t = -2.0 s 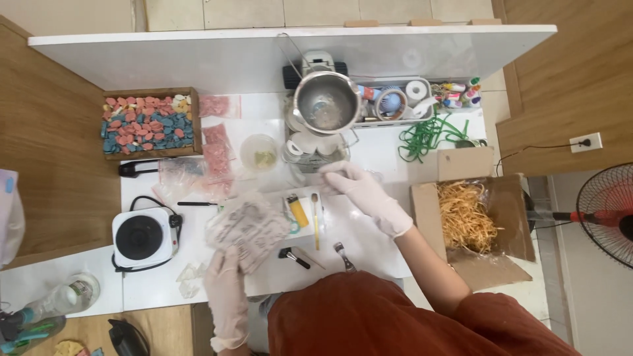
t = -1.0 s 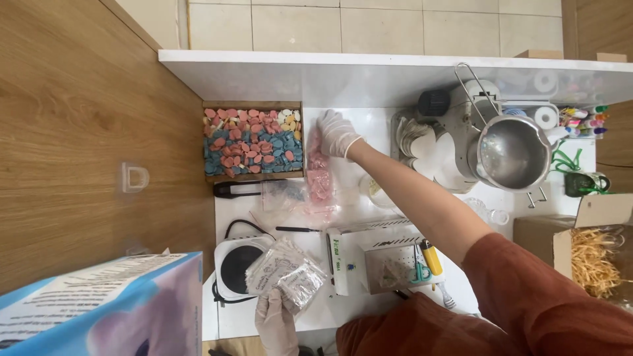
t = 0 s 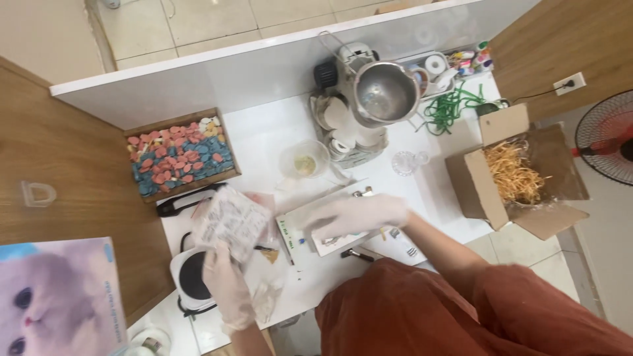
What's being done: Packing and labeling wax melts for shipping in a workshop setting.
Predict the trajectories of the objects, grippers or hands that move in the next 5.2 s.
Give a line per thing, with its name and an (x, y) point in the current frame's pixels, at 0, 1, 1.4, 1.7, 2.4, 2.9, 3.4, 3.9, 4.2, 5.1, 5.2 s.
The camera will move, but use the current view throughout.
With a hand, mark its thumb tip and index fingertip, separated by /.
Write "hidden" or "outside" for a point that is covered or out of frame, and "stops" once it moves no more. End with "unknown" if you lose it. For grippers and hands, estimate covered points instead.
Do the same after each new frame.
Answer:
clear plastic packet with printed sheets: (232, 222) (292, 119) (293, 111) stops
small clear glass holder: (408, 161) (422, 175) (300, 116) (291, 100) (285, 108) (294, 109) stops
translucent plastic measuring cup: (304, 161) (304, 161) (304, 161) (304, 161) (304, 161) (304, 161) (289, 163) (230, 115) (250, 112) stops
white tissue piece: (338, 176) (338, 176) (338, 176) (338, 176) (338, 176) (338, 176) (338, 176) (338, 176) (338, 176) (345, 184) (349, 185)
left hand: (221, 245)/(227, 233) (280, 123)/(275, 123) (280, 117)/(275, 121) (279, 121)/(276, 117) (279, 123)/(276, 119) (274, 134)/(271, 133) (286, 172)/(286, 171) (224, 121)/(233, 127) (236, 127)/(243, 131) (349, 184)/(343, 185) (348, 194)/(340, 189)
right hand: (317, 237)/(298, 227) (430, 174)/(431, 167) (324, 122)/(319, 99) (304, 97)/(298, 93) (294, 107)/(291, 92) (323, 142)/(321, 128) (388, 195)/(386, 176) (411, 218)/(408, 201) (413, 218)/(411, 202) (441, 231)/(433, 224) (446, 231)/(440, 224)

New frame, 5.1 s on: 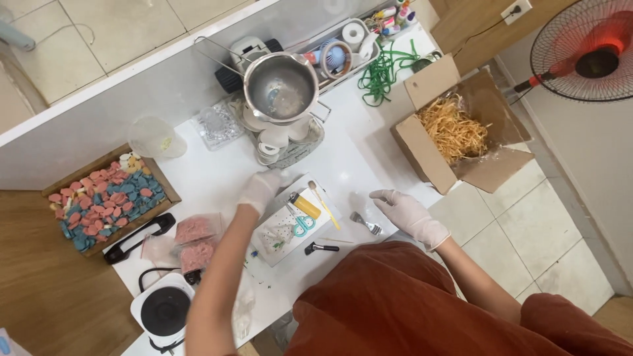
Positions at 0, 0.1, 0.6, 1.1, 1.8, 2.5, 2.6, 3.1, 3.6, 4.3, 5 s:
white tissue piece: (283, 176) (277, 179) (367, 189) (393, 50) (319, 74) (325, 70) stops
yellow lighter: (305, 206) (305, 206) (305, 206) (305, 206) (305, 206) (315, 174) (323, 174) (325, 200) hidden hidden (394, 13)
small teal scissors: (301, 223) (301, 223) (301, 223) (301, 223) (301, 223) (301, 223) (301, 223) (313, 213) (343, 193) (475, 14) (393, 13)
long gold spoon: (324, 205) (324, 205) (324, 205) (324, 205) (324, 205) (324, 205) (324, 205) (323, 199) (323, 194) (414, 143) (299, 88)
left hand: (286, 175)/(283, 177) (279, 188)/(271, 184) (369, 212)/(360, 206) (376, 250)/(366, 240) (395, 258)/(379, 255) (353, 264)/(346, 259) (348, 269)/(343, 264) (339, 262)/(335, 257) (342, 214)/(349, 215) (437, 175)/(449, 177) (311, 112)/(328, 133)
right hand: (376, 203)/(372, 197) (381, 203)/(377, 196) (365, 204)/(361, 182) (393, 62)/(402, 59) (325, 79)/(323, 78) (316, 186)/(313, 170) (318, 189)/(321, 170) (321, 221)/(325, 196) (349, 205)/(343, 199) (483, 22)/(483, 14) (397, 22)/(391, 9)

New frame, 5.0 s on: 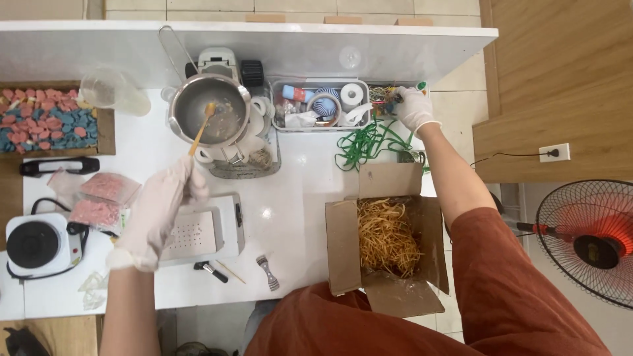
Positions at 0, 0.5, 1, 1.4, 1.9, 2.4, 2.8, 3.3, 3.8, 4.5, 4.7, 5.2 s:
long gold spoon: (201, 130) (183, 127) stops
black fan brush: (210, 270) (210, 270) (199, 262) (212, 265) (240, 294) (240, 263) (249, 256) (250, 248) (251, 246) (251, 257) stops
thin wooden stick: (230, 271) (230, 271) (230, 271) (240, 265) (254, 257) (269, 248) (273, 269) (275, 253) (275, 252) (300, 244) (282, 255) (288, 247)
left hand: (183, 158)/(201, 183) (123, 251)/(154, 259) (222, 263)/(203, 275) (206, 282)/(208, 285) (236, 318)/(234, 312) (238, 280)/(240, 282) (237, 269)/(246, 264) (242, 255)/(245, 255) (241, 255)/(245, 255) (244, 263)/(246, 265) stops
right hand: (394, 109)/(395, 94) (393, 91)/(389, 77) (290, 257)/(278, 250) (248, 305)/(248, 299) (209, 288)/(219, 301) (284, 272)/(275, 272) (262, 289)/(260, 275) (260, 273)/(262, 272) (262, 266)/(266, 265) (283, 245)/(284, 250) (260, 260)/(261, 266) (268, 253)/(273, 256)

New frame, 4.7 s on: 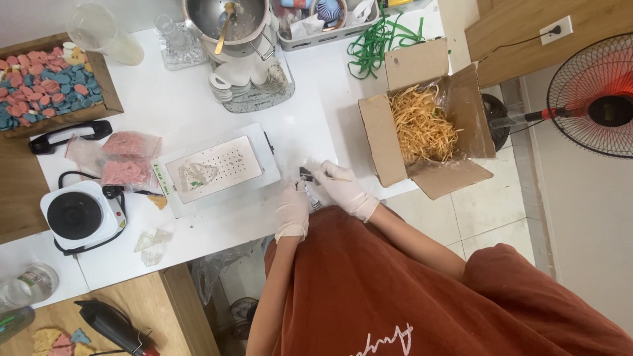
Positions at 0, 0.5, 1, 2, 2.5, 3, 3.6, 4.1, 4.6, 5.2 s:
thin wooden stick: (327, 175) (330, 168) (331, 172) (327, 168) (337, 163) (335, 158) (335, 158) (326, 162) (333, 155) (335, 157)
right hand: (317, 172)/(319, 179) (321, 168)/(325, 170) (316, 170)/(321, 175) (318, 170)/(316, 176) (329, 161)/(325, 166) (325, 158)/(324, 161) (325, 159)/(323, 163) (316, 163)/(315, 167) (322, 156)/(319, 162) (326, 155)/(323, 158)

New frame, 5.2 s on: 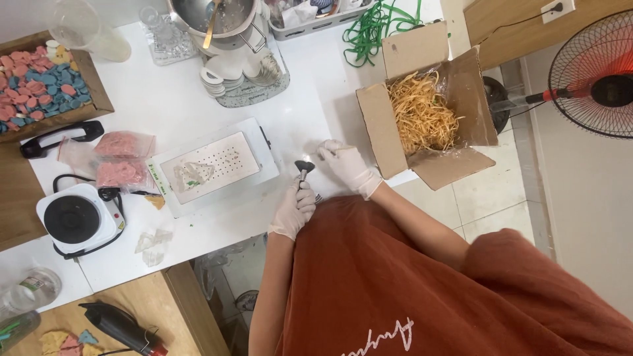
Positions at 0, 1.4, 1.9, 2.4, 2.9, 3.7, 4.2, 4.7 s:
black fan brush: (304, 170) (299, 165) (308, 166) (302, 166) (306, 154) outside outside outside
thin wooden stick: (333, 150) (320, 146) (327, 146) (348, 134) (369, 123) outside outside outside
left hand: (299, 177)/(301, 187) (296, 168)/(302, 181) (304, 176)/(310, 185) (297, 174)/(301, 186) (307, 164)/(324, 164) (361, 152)/(354, 138) (319, 200)/(315, 194) (332, 187)/(328, 183)
right hand: (324, 149)/(321, 153) (310, 145)/(310, 147) (320, 146)/(314, 148) (327, 139)/(322, 145) (355, 125)/(351, 140) outside outside outside

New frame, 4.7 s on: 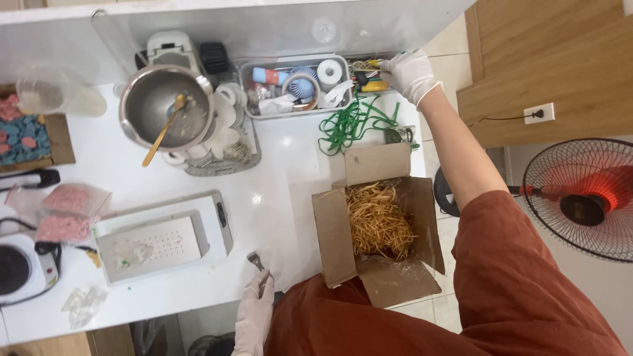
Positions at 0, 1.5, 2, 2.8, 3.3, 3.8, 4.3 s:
translucent scraps with green specks: (131, 253) (131, 253) (133, 241) (171, 230) (158, 253) (167, 266) (167, 294)
left hand: (271, 283)/(270, 273) (238, 298)/(239, 288) (156, 321)/(160, 307) (182, 324)/(186, 328) (123, 315)/(130, 311) (134, 292)/(136, 294) (171, 327)/(179, 324)
right hand: (382, 74)/(385, 69) (202, 262)/(189, 248) (118, 270)/(119, 263) (161, 257)/(164, 248) (141, 281)/(149, 273) (150, 291)/(156, 280) (153, 321)/(153, 309)

